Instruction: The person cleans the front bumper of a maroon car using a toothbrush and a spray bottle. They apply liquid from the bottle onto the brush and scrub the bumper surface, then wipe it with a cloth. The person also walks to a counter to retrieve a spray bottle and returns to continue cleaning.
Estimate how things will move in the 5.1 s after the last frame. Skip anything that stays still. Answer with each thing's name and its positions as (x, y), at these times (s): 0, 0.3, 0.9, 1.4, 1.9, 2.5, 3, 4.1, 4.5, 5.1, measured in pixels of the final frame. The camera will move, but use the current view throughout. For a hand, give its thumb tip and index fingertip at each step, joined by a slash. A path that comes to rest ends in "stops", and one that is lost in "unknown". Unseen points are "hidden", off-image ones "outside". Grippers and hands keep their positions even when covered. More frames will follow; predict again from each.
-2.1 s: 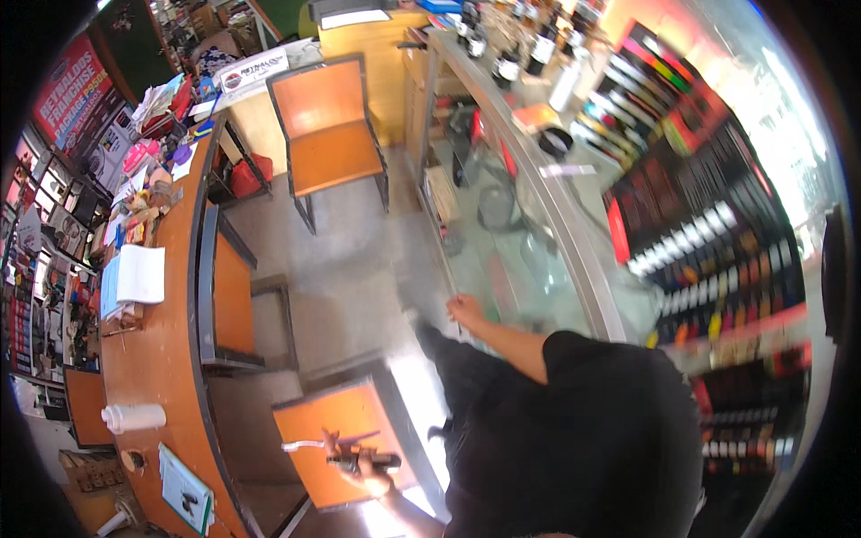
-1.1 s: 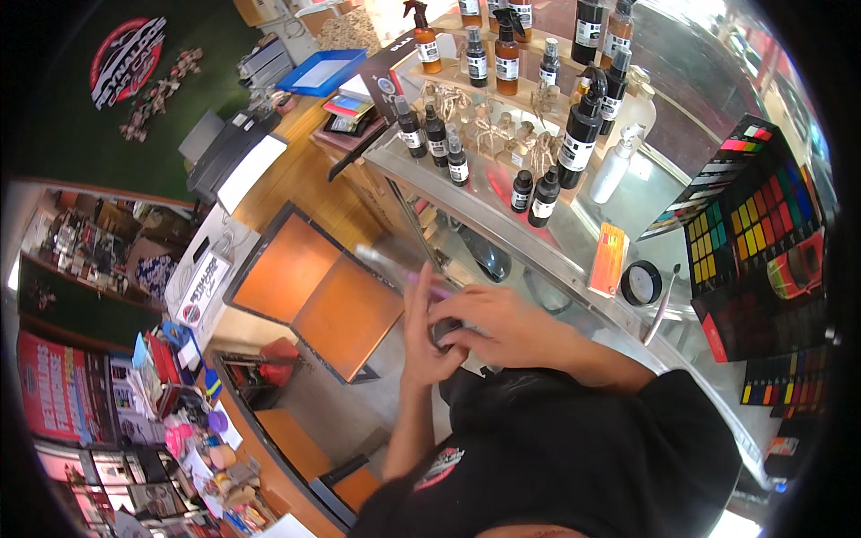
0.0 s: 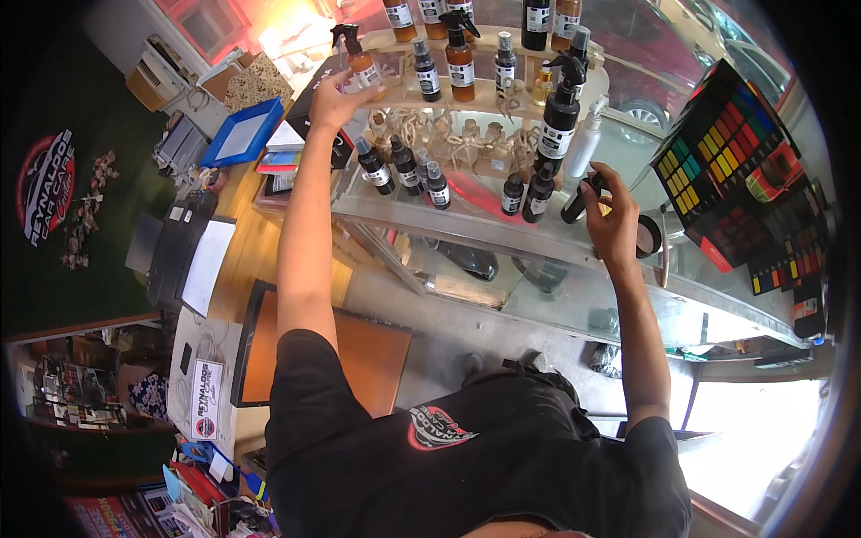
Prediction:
purple toothbrush: hidden hidden (229, 69) (732, 350) (762, 373) (767, 377) (769, 406) (798, 388) (796, 381) (794, 313)
amber trigger spray bottle: (362, 67) (357, 71) (344, 211) (722, 375) (734, 417) (730, 445) (744, 460) (796, 398) (797, 388) (794, 354)
left hand: (380, 91)/(357, 74) (371, 83)/(357, 80) (300, 226)/(276, 133) (709, 395)/(715, 375) (741, 400)/(745, 390) (758, 388)/(759, 390) (766, 410)/(764, 410) (793, 396)/(792, 400) (792, 388)/(792, 392) (791, 322)/(792, 323)
right hand: (586, 186)/(594, 163) (579, 189)/(590, 168) (670, 312)/(686, 296) (739, 383)/(745, 353) (754, 425)/(755, 408) (743, 446)/(742, 440) (749, 450)/(746, 452) (798, 396)/(797, 396) (798, 387)/(797, 386) (795, 349)/(793, 348)

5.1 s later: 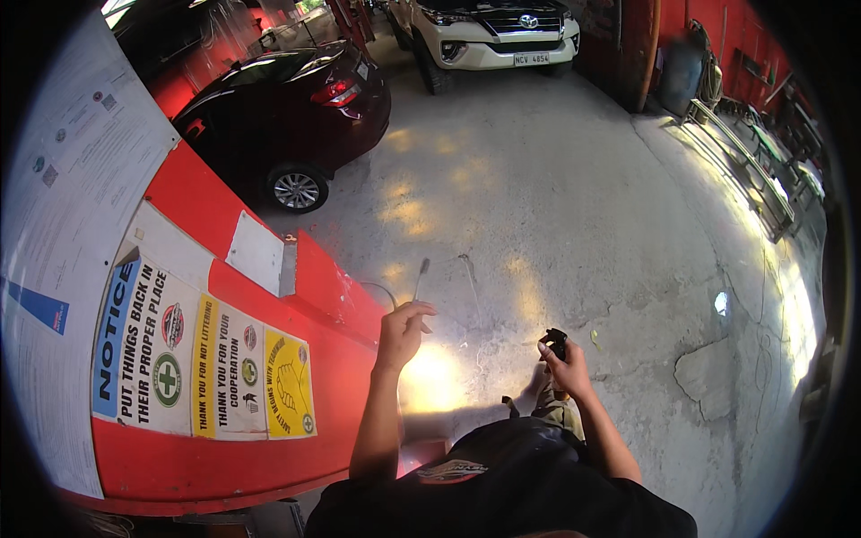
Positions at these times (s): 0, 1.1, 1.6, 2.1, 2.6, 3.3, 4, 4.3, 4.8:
purple toothbrush: (418, 285) (312, 240) (297, 254) (226, 237) (206, 219) hidden hidden hidden (126, 262)
amber trigger spray bottle: (556, 350) (395, 163) (320, 154) (258, 180) (206, 187) (175, 207) (145, 227) (137, 236) (121, 252)
left hand: (413, 316)/(427, 314) (320, 234)/(322, 236) (301, 245)/(310, 253) (229, 230)/(240, 233) (205, 217)/(210, 223) (167, 240)/(169, 241) (155, 252)/(158, 254) (141, 272)/(145, 272) (125, 264)/(128, 264)
right hand: (536, 344)/(538, 342) (393, 170)/(395, 172) (317, 163)/(317, 166) (256, 184)/(256, 189) (200, 188)/(205, 192) (171, 209)/(175, 208) (141, 230)/(144, 229) (134, 236)/(138, 237) (119, 254)/(120, 254)

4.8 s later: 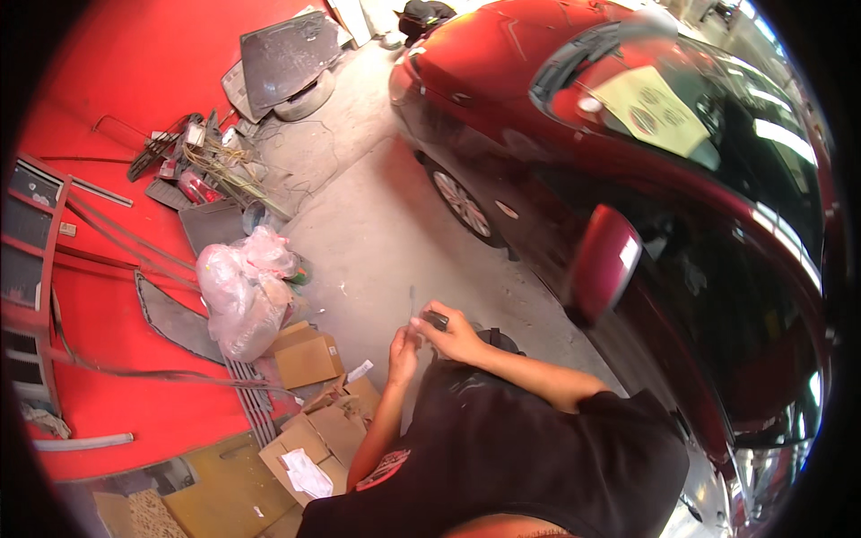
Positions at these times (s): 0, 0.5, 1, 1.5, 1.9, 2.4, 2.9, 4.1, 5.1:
purple toothbrush: (412, 307) (330, 154) (330, 75) (367, 57) (377, 74) (387, 93) (404, 122) (386, 103) (387, 117)
amber trigger spray bottle: (435, 323) (324, 158) (316, 91) (319, 55) (341, 32) (382, 54) (402, 89) (396, 94) (395, 97)
left hand: (409, 326)/(418, 328) (328, 180)/(335, 174) (310, 87)/(322, 97) (322, 55)/(326, 55) (339, 36)/(352, 31) (382, 57)/(384, 57) (401, 91)/(406, 96) (392, 100)/(396, 100) (391, 103)/(396, 104)
right hand: (417, 323)/(422, 324) (310, 156)/(317, 160) (321, 81)/(317, 86) (362, 59)/(365, 65) (310, 166)/(303, 172) (381, 91)/(383, 95) (399, 121)/(402, 122) (382, 104)/(386, 104) (385, 116)/(388, 117)

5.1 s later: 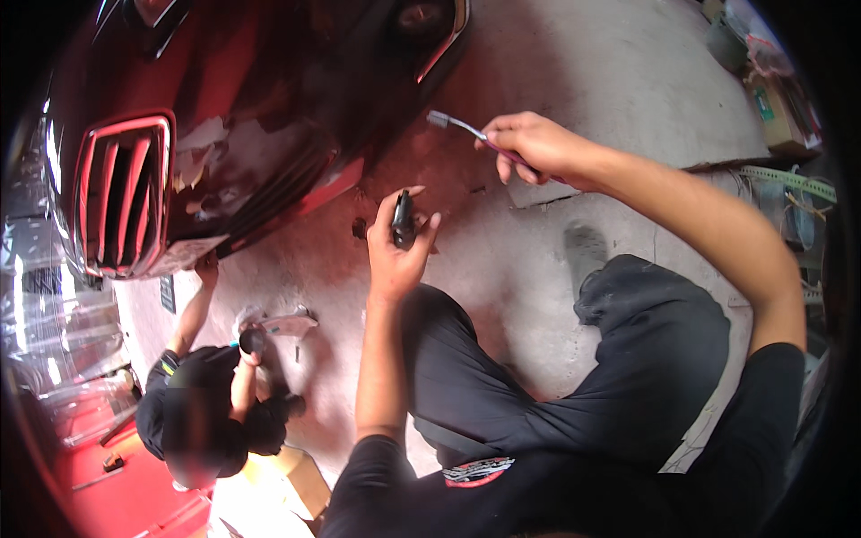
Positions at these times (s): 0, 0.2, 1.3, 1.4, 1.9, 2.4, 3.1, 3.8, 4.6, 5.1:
purple toothbrush: (482, 139) (456, 78) (373, 93) (388, 83) (367, 72) (379, 61) (399, 62) (434, 63) (432, 68) (383, 82)
amber trigger spray bottle: (405, 226) (384, 232) (350, 281) (352, 279) (356, 281) (353, 281) (364, 279) (381, 258) (380, 255) (368, 259)
left hand: (436, 218)/(420, 190) (415, 220)/(395, 196) (365, 263)/(345, 251) (368, 260)/(346, 248) (373, 262)/(351, 249) (372, 264)/(351, 250) (384, 260)/(365, 247) (401, 246)/(384, 231) (406, 243)/(390, 228) (390, 242)/(374, 229)
right hand: (488, 132)/(481, 149) (468, 88)/(462, 96) (371, 110)/(369, 89) (381, 98)/(377, 81) (364, 99)/(366, 73) (380, 95)/(385, 62) (419, 89)/(404, 61) (447, 91)/(433, 66) (443, 94)/(435, 85) (395, 109)/(388, 89)

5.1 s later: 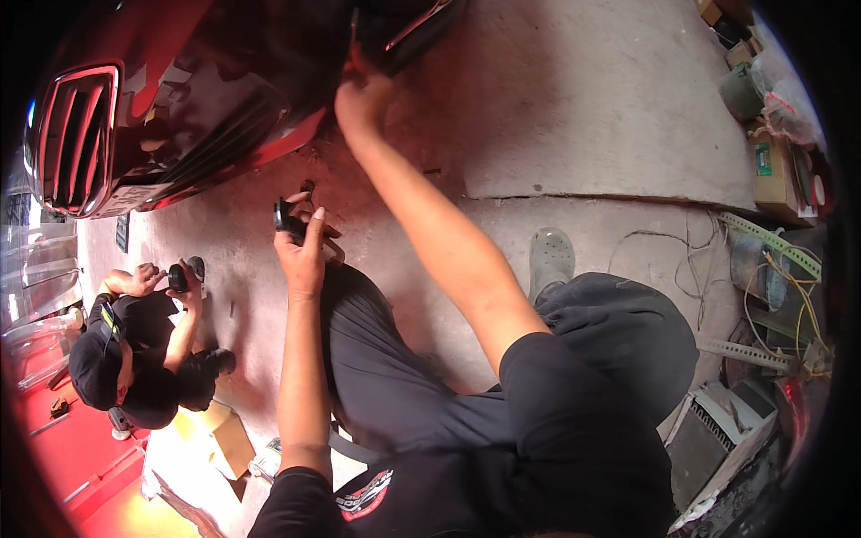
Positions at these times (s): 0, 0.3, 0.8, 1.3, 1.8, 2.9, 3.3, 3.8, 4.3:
purple toothbrush: (354, 43) (350, 47) (348, 29) hidden hidden (347, 128) (360, 136) (344, 131) (344, 165)
amber trigger spray bottle: (297, 226) (290, 227) (286, 243) (284, 239) (317, 202) (349, 171) (365, 177) (338, 179) (341, 207)
left hand: (322, 211)/(310, 195) (315, 215)/(301, 200) (305, 224)/(290, 207) (312, 224)/(295, 207) (341, 194)/(323, 178) (365, 181)/(354, 176) (378, 183)/(365, 176) (354, 178)/(341, 178) (363, 195)/(352, 201)
right hand: (360, 73)/(357, 51) (344, 64)/(351, 38) (342, 47)/(350, 26) (340, 41)/(333, 28) (369, 48)/(361, 46) (362, 144)/(368, 135) (580, 356)/(606, 328) (539, 447)/(546, 441) (515, 456)/(535, 430)

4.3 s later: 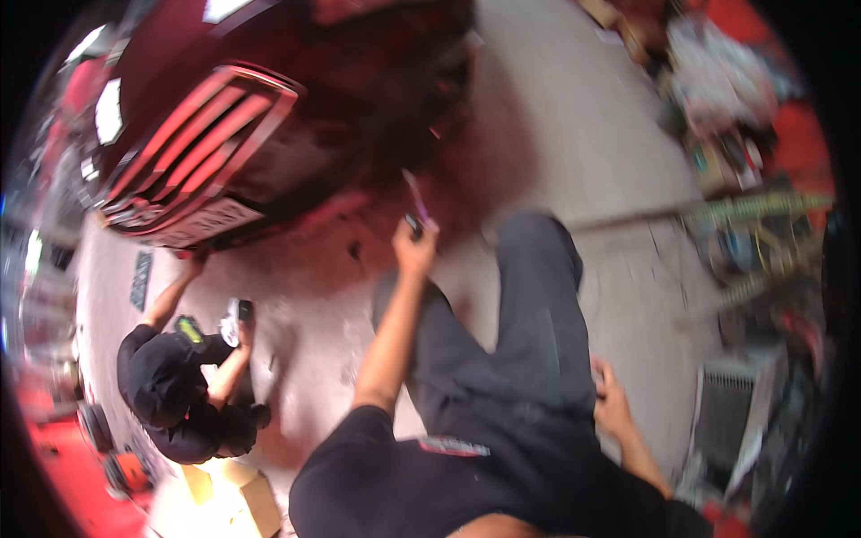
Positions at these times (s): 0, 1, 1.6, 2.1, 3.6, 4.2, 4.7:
purple toothbrush: (417, 199) (392, 196) (465, 194) (500, 214) (478, 186) (362, 267) (342, 278)
amber trigger spray bottle: (414, 230) (385, 224) (450, 221) (479, 238) (470, 221) (368, 293) (356, 302)
white cloth: hidden (752, 454) (752, 454) (752, 454) (609, 192) (469, 151) (454, 122)
left hand: (432, 220)/(422, 227) (408, 214)/(396, 214) (473, 219)/(466, 225) (496, 242)/(492, 237) (489, 212)/(480, 220) (389, 276)/(379, 288) (376, 289)/(369, 287)
right hand: (579, 395)/(586, 371) (564, 387)/(561, 379) (608, 425)/(609, 419) (712, 456)/(709, 460) (641, 168)/(636, 160) (476, 131)/(485, 133) (441, 90)/(437, 80)

